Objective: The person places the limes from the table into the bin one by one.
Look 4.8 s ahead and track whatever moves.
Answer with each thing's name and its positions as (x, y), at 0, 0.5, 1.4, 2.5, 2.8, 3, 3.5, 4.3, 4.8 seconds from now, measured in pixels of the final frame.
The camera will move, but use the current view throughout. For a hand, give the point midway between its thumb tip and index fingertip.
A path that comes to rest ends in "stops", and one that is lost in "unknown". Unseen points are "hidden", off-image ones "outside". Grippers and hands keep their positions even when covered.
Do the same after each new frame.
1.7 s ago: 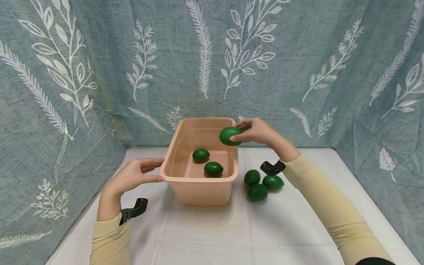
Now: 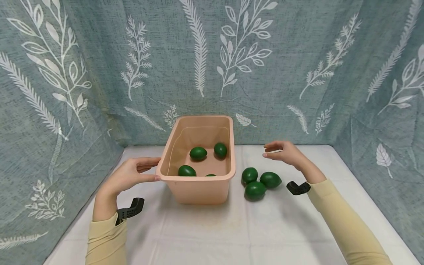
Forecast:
green lime: (270, 180) (270, 180) (269, 181) (272, 166) (268, 158) (264, 151) (251, 137) (222, 131) (201, 161)
right hand: (254, 150) (261, 165) (258, 176) (263, 161) (260, 154) (256, 147) (244, 134) (216, 128) (214, 129)

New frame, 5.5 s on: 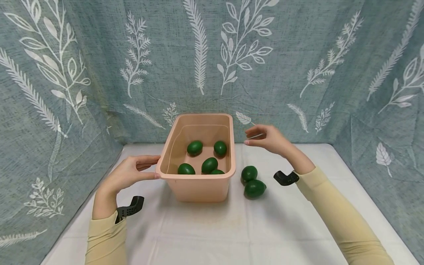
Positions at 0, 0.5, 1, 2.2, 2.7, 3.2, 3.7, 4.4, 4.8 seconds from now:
green lime: (255, 188) (255, 188) (255, 188) (255, 188) (256, 189) (257, 175) (254, 154) (243, 137) (230, 135)
right hand: (235, 137) (247, 152) (250, 167) (246, 184) (248, 184) (250, 171) (247, 151) (236, 135) (224, 132)

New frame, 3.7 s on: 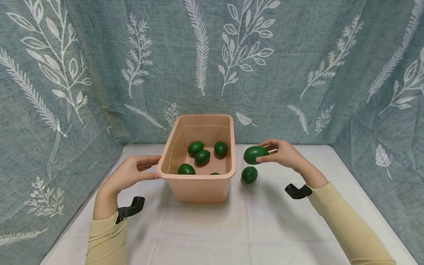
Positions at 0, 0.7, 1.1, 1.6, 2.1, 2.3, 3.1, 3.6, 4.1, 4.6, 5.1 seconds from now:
green lime: (256, 155) (245, 138) (232, 136) (217, 137) (215, 166) stops
right hand: (248, 152) (237, 136) (225, 133) (210, 133) (206, 132) (213, 132) (239, 147) (244, 160) (242, 169) (237, 171) (238, 170)

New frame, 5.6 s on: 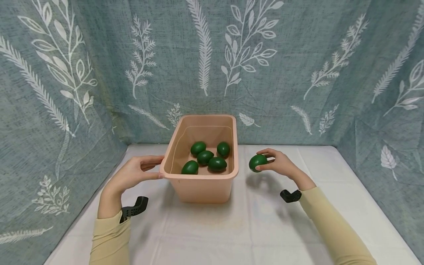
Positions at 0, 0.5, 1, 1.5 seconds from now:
green lime: (258, 163) (260, 143) (251, 130) (231, 126)
right hand: (246, 159) (248, 140) (239, 127) (221, 122)

